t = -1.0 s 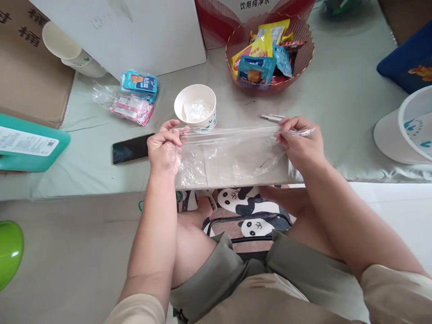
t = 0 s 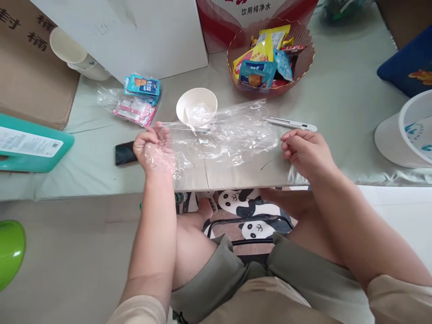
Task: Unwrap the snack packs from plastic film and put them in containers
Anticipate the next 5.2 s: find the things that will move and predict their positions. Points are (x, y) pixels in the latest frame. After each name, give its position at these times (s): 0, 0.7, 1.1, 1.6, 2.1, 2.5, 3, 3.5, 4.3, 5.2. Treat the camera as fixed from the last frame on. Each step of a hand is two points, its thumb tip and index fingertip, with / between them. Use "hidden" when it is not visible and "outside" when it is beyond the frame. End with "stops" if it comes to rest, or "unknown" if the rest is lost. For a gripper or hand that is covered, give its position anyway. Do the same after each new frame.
clear plastic film: (219, 147) (210, 150) (208, 151) (209, 151) (213, 159) (221, 160) (232, 160) (233, 161) (239, 171) (238, 159)
right hand: (280, 142)/(283, 141) (260, 156)/(257, 148) (257, 153)/(255, 155) (258, 152)/(254, 145) (265, 153)/(261, 155) (272, 155)/(271, 159) (272, 145)/(264, 137) (242, 181)/(241, 183) (242, 192)/(251, 195) (251, 152)/(254, 131)

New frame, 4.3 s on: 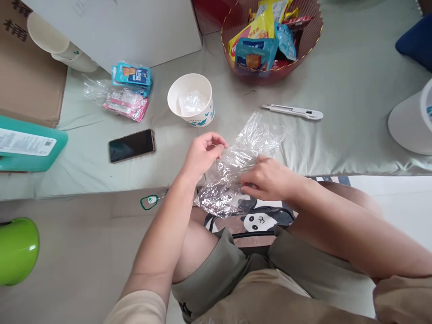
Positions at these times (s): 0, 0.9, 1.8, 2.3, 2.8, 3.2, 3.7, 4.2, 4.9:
clear plastic film: (238, 164) (235, 151) (237, 144) (237, 153) (243, 146) (249, 137) (246, 146) (239, 145) (244, 150)
left hand: (229, 148)/(227, 145) (216, 127)/(206, 132) (210, 129)/(205, 135) (210, 129)/(204, 125) (230, 155)/(222, 132) (229, 153)/(211, 142) (223, 130)/(207, 121) (234, 149)/(230, 148) (219, 140)/(219, 146)
right hand: (241, 186)/(250, 189) (249, 143)/(253, 120) (266, 124)/(265, 131) (254, 137)/(266, 107) (255, 146)/(258, 117) (268, 141)/(274, 135) (262, 134)/(274, 112) (266, 126)/(270, 111) (262, 143)/(261, 143)

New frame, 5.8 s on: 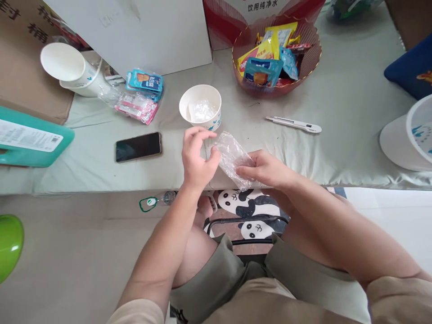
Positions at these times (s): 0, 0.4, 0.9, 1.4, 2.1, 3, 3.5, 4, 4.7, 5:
clear plastic film: (234, 159) (238, 155) (225, 152) (193, 107) (194, 115) (197, 113) stops
clear plastic film: (144, 82) (144, 82) (144, 82) (144, 82) (144, 82) (133, 100) (222, 135) (228, 142) (220, 143) (210, 139)
blue snack packs: (144, 82) (144, 82) (144, 82) (144, 82) (144, 82) (134, 101) (222, 136) (228, 142) (219, 140) (208, 137)
white utility knife: (294, 124) (294, 124) (294, 124) (294, 124) (294, 124) (294, 124) (294, 124) (292, 124) (238, 150) (235, 157)
left hand: (216, 150)/(219, 137) (233, 165)/(236, 148) (220, 152)/(220, 140) (190, 143)/(193, 146) (127, 141)/(139, 134) (132, 133)/(145, 121) (215, 141)/(209, 119) (235, 149)/(212, 123) (217, 150)/(213, 130) (199, 142)/(185, 122)
right hand: (236, 173)/(246, 175) (234, 163)/(232, 162) (220, 157)/(230, 150) (199, 110)/(195, 112) (190, 116)/(190, 117) (144, 124)/(127, 98) (227, 154)/(228, 146) (285, 129)/(291, 121) (238, 156)/(234, 159) (235, 162)/(227, 162)

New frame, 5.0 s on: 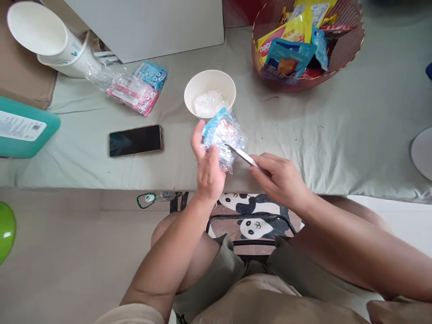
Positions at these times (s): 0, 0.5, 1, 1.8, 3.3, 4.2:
clear plastic film: (224, 140) (233, 149) (239, 155) (229, 165) (248, 185) (260, 172)
blue snack packs: (222, 137) (233, 149) (238, 153) (224, 149) (247, 163) (258, 159)
white utility knife: (251, 161) (292, 133) (299, 134) stops
left hand: (213, 143)/(194, 117) (210, 140)/(215, 122) (227, 144)/(235, 131) (203, 136)/(208, 124) (247, 164)/(247, 138) (232, 155)/(233, 161)
right hand: (251, 167)/(240, 166) (287, 136)/(286, 123) (253, 167)/(252, 162) (251, 195)/(248, 199) (259, 162)/(260, 162) (272, 144)/(272, 133)

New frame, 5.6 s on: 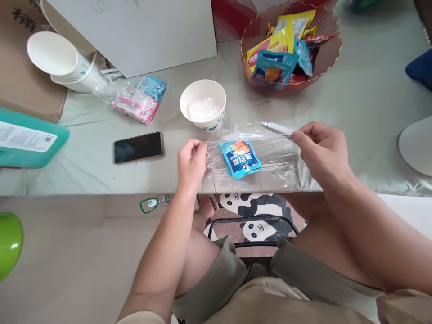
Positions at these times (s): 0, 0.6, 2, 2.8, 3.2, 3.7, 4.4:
clear plastic film: (253, 157) (242, 164) (236, 159) (244, 168) (249, 162) (251, 160) (266, 150)
blue snack packs: (240, 158) (238, 166) (236, 165) (265, 153) (335, 70) (309, 56) (309, 56)
left hand: (205, 146)/(204, 153) (216, 134)/(215, 146) (219, 194)/(195, 200) (236, 132)/(244, 126) (264, 152)/(264, 141) (265, 147)/(266, 144) (238, 155)/(233, 136)
right hand: (290, 135)/(297, 145) (250, 141)/(252, 140) (235, 178)/(229, 147) (258, 163)/(267, 138) (319, 74)/(373, 29) (332, 73)/(328, 68) (309, 125)/(304, 122)

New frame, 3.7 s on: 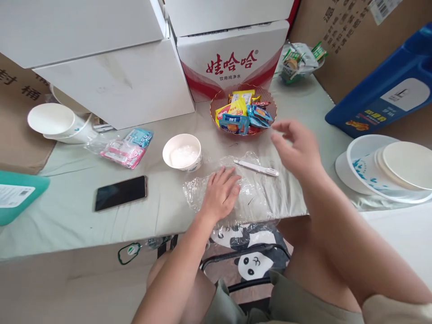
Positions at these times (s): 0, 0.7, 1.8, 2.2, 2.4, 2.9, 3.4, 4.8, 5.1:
clear plastic film: (229, 196) (241, 186) (216, 207) (224, 198) (234, 191) (240, 203) (225, 193) (235, 199) (230, 216)
left hand: (238, 185)/(241, 180) (219, 192)/(213, 175) (197, 216)/(192, 222) (224, 242)/(223, 233) (195, 222)/(214, 206) (211, 211)/(217, 214) (194, 210)/(200, 217) (184, 201)/(181, 221) (219, 251)/(233, 219)
right hand: (271, 134)/(269, 129) (269, 164)/(266, 161) (251, 206)/(233, 203) (240, 222)/(235, 226) (257, 211)/(255, 215) (268, 189)/(262, 194) (256, 189)/(250, 187) (231, 228)/(227, 229) (234, 218)/(239, 221)

